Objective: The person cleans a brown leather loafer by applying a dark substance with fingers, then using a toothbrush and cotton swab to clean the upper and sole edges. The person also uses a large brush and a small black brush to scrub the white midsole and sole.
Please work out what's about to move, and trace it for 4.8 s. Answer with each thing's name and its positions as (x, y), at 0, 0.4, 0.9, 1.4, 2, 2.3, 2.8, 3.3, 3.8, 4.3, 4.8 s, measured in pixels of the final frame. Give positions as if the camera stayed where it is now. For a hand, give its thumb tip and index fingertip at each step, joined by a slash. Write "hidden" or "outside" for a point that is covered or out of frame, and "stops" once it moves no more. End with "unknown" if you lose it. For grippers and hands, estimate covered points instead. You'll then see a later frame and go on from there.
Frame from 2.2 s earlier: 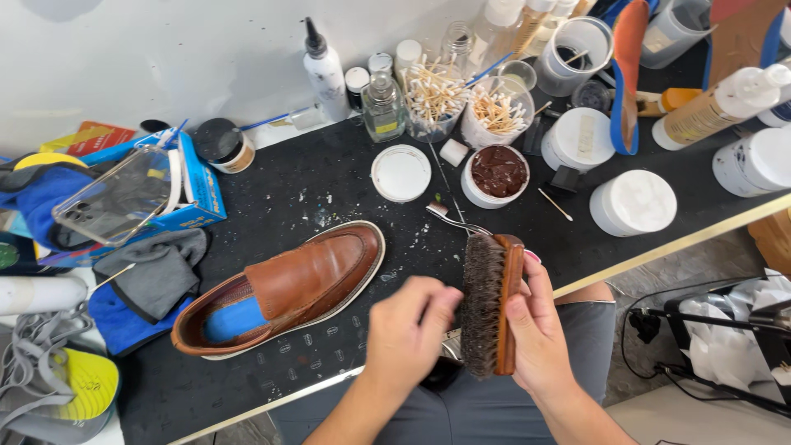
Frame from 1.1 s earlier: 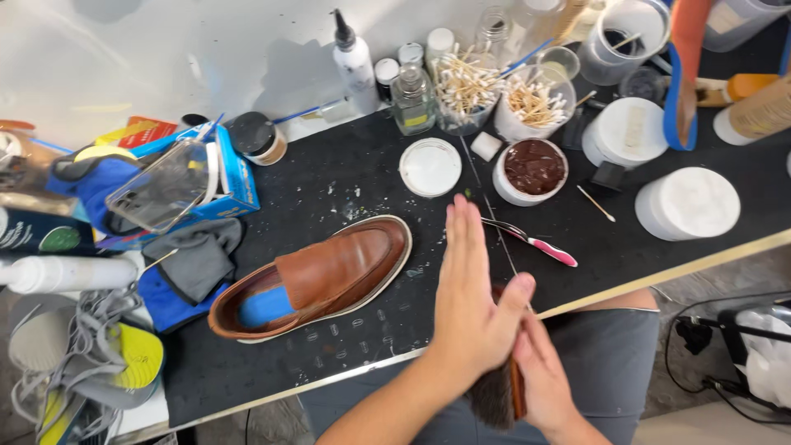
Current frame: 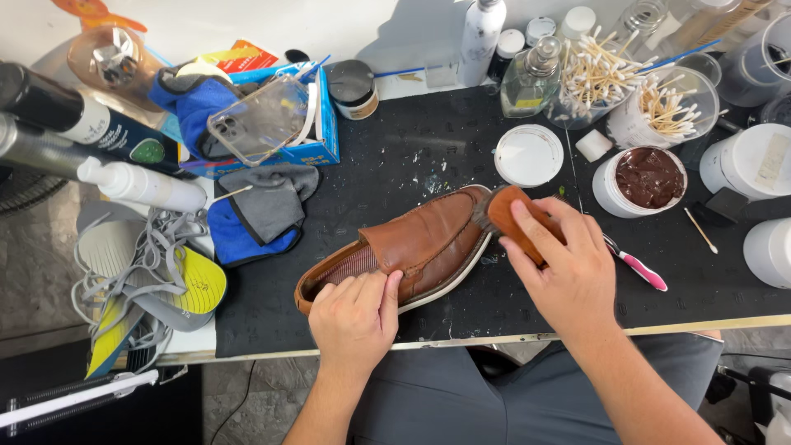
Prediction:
brown leather loafer: (402, 253) (400, 255) (393, 258) (390, 259) (393, 259) (391, 261) (392, 259) (399, 268) (397, 271) (392, 281) (390, 282)
large wooden shoe brush: (522, 222) (465, 262) (560, 274) (554, 280) (554, 280) (554, 280) (554, 280) (558, 270) (427, 327) (478, 265) (588, 260)
left hand: (397, 272)/(386, 289) (393, 265)/(383, 280) (381, 265)/(372, 278) (381, 265)/(372, 282) (383, 267)/(374, 285) (381, 264)/(371, 285) (383, 264)/(371, 286) (385, 267)/(370, 284) (392, 281)/(368, 306) stops
right hand: (497, 245)/(505, 204) (472, 289)/(474, 259) (503, 291)/(514, 244) (434, 315)/(432, 268) (419, 314)/(422, 266) (435, 321)/(439, 281) (419, 321)/(420, 272) (558, 303)/(577, 262) (471, 320)/(429, 312) (496, 274)/(468, 258) (629, 295)/(602, 280)

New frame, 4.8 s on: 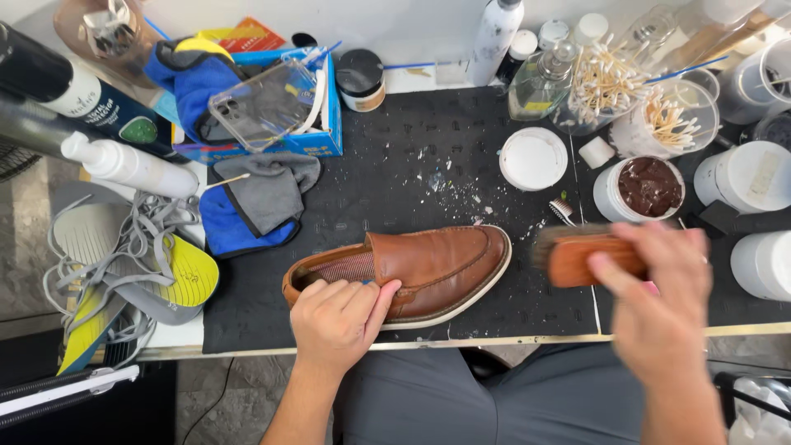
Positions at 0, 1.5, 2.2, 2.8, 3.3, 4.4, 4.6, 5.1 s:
brown leather loafer: (402, 276) (415, 286) (416, 287) (437, 282) (433, 281) (450, 291) (441, 289) (412, 281)
large wooden shoe brush: (591, 257) (748, 272) (719, 288) stops
left hand: (396, 279)/(372, 305) (508, 296)/(533, 248) (304, 297)/(299, 277) (375, 307)/(313, 260) (382, 314)/(324, 263) (410, 341)/(326, 291) (381, 347)/(323, 282) (366, 325)/(352, 287)
right hand: (629, 293)/(604, 277) (718, 291)/(753, 276) (510, 269)/(516, 229) (545, 256)/(541, 224) (528, 259)/(545, 218) (558, 262)/(553, 234) (546, 256)/(548, 227) (466, 210)/(490, 164)

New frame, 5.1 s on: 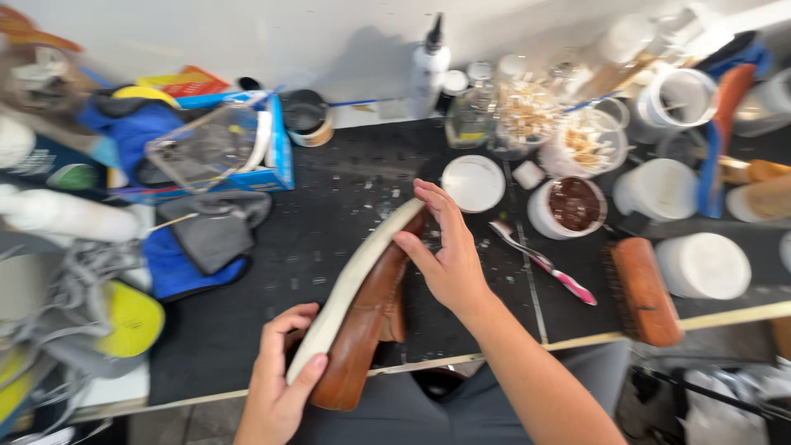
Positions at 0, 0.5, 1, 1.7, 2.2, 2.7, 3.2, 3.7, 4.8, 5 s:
brown leather loafer: (362, 307) (388, 248) (401, 244) (399, 240) (396, 239) (396, 239) (403, 238) (395, 235) (400, 231) (402, 232)
small black applicator brush: (634, 224) (634, 224) (642, 221) (618, 199) (607, 185) (598, 188) (592, 203) (413, 321) (398, 336) (423, 271)
left hand: (322, 354)/(307, 318) (371, 300)/(353, 258) (363, 314)/(362, 260) (367, 311)/(364, 260) (365, 309)/(360, 258) (364, 309)/(360, 258) (377, 322)/(374, 259) (374, 325)/(375, 260) stops
right hand: (406, 236)/(424, 192) (602, 277)/(608, 267) (654, 225)/(683, 236) (631, 208)/(646, 185) (627, 186)/(625, 169) (603, 195)/(603, 174) (588, 215)/(600, 189) (416, 328)/(414, 310) (409, 334)/(403, 322) (427, 281)/(427, 271)

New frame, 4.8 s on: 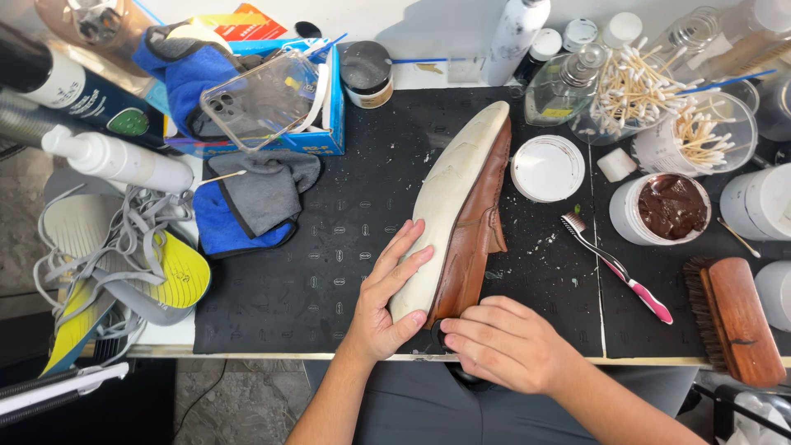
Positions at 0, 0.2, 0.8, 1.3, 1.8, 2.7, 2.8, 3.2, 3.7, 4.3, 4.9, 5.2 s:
small black applicator brush: (442, 331) (479, 265) (468, 255) (474, 240) (473, 250) (452, 293) (450, 297) (444, 313) (437, 332) (439, 331) (458, 305) (491, 233)
right hand: (457, 332)/(455, 322) (483, 279)/(488, 270) (472, 271)/(476, 250) (480, 256)/(486, 237) (482, 264)/(486, 248) (467, 316)/(462, 306) (461, 340)/(451, 329) (460, 337)/(448, 331) (445, 341)/(446, 329) (445, 332)/(442, 316) (465, 313)/(465, 294) (502, 243)/(506, 226)

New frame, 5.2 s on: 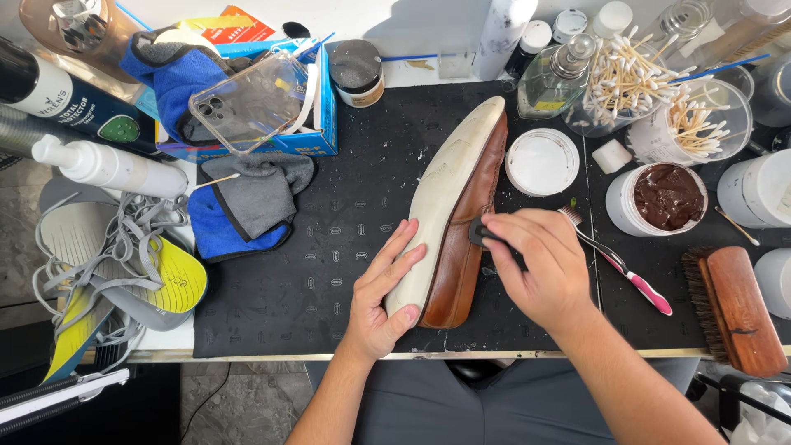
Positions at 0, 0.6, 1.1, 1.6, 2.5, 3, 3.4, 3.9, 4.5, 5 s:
brown leather loafer: (452, 215) (452, 220) (447, 221) (451, 222) (453, 221) (484, 263) (518, 301) (501, 300) (495, 298) (482, 290)
small black applicator brush: (482, 232) (477, 229) (457, 240) (441, 311) (468, 272) (601, 322) (629, 316) (553, 285) (573, 278) (544, 309)
left hand: (418, 308)/(425, 249) (418, 308)/(423, 245) (416, 309)/(418, 240) (416, 310)/(418, 240) (413, 310)/(418, 241) (505, 374)/(438, 297) (491, 337)/(464, 291) (495, 342)/(471, 303) (487, 337)/(469, 315) (478, 323)/(468, 313)
right hand: (493, 242)/(496, 226) (484, 238)/(492, 224) (468, 249)/(465, 229) (439, 312)/(440, 291) (478, 276)/(481, 270) (611, 330)/(625, 316) (640, 326)/(659, 305) (572, 295)/(568, 271) (588, 297)/(591, 274) (565, 313)/(559, 296)

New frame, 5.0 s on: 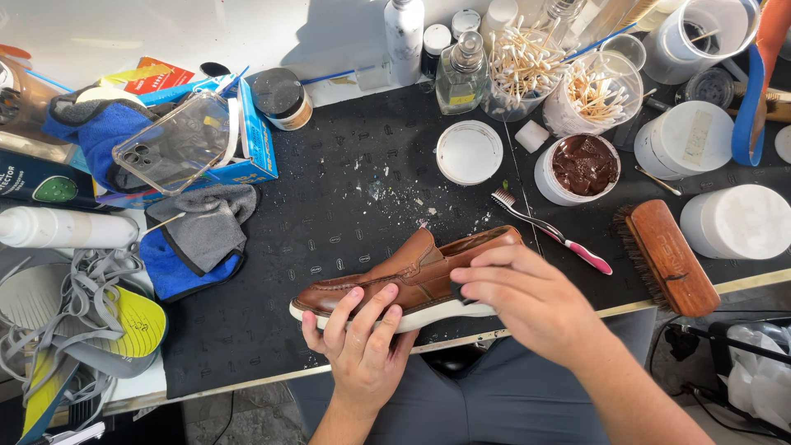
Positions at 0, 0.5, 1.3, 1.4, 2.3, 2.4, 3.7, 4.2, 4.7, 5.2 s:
brown leather loafer: (414, 287) (426, 285) (374, 252) (371, 252) (396, 219) (395, 219) (393, 236) (397, 233) (384, 239) (387, 238)
small black applicator brush: (470, 294) (548, 248) (611, 236) (610, 236) (604, 243) stops
pink and white toothbrush: (551, 232) (551, 232) (551, 232) (551, 232) (638, 207) (633, 204) (625, 206) (589, 216) (444, 261) (446, 251)
left hand: (418, 319)/(399, 310) (419, 344)/(441, 288) (429, 309)/(327, 255) (438, 306)/(331, 258) (369, 308)/(352, 243) (368, 307)/(351, 249) (350, 314)/(351, 258) (353, 309)/(350, 256) (348, 315)/(347, 265) (349, 317)/(350, 266)
right hand: (482, 295)/(470, 280) (552, 257)/(566, 236) (613, 233)/(609, 227) (600, 233)/(598, 222) (646, 216)/(647, 202) (641, 215)/(640, 203) (636, 213)/(638, 205) (608, 232)/(602, 215) (461, 274)/(458, 257) (460, 277)/(456, 260)

